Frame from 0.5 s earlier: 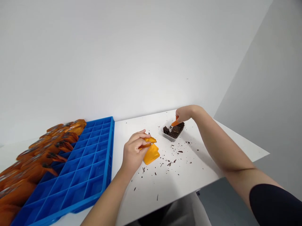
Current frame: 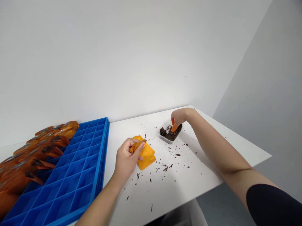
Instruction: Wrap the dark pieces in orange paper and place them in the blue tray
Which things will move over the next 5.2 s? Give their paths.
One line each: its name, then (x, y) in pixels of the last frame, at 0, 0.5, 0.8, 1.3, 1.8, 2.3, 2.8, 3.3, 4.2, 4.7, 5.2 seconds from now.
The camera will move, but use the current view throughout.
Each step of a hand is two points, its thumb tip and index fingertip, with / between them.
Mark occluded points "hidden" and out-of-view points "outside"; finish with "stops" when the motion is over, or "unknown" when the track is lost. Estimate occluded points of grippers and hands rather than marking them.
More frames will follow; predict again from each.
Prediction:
orange paper pouch: (141, 148) (142, 148) (141, 149) (143, 151) (143, 151) (142, 151) (141, 153) (140, 153) (137, 151) (40, 154) (40, 161)
orange-handled tongs: (173, 128) (171, 127) (170, 124) (163, 119) (146, 130) (144, 139) (141, 140) (141, 141) (143, 136) (53, 144) (44, 155)
small dark piece: hidden hidden hidden (162, 126) (140, 141) hidden hidden hidden hidden hidden hidden
left hand: (144, 143)/(137, 148) (142, 141)/(135, 145) (142, 141)/(136, 145) (146, 144)/(139, 147) (148, 147)/(139, 140) (147, 146)/(138, 140) (145, 146)/(136, 139) (144, 146)/(136, 139) (142, 144)/(136, 143) unknown
right hand: (174, 133)/(175, 125) (174, 135)/(172, 127) (172, 128)/(171, 126) (163, 120)/(162, 121) (146, 130)/(144, 132) (143, 141)/(142, 142) (141, 148)/(139, 142) (142, 145)/(140, 143) (140, 138)/(143, 137) (47, 152)/(55, 148) (45, 161)/(46, 155)

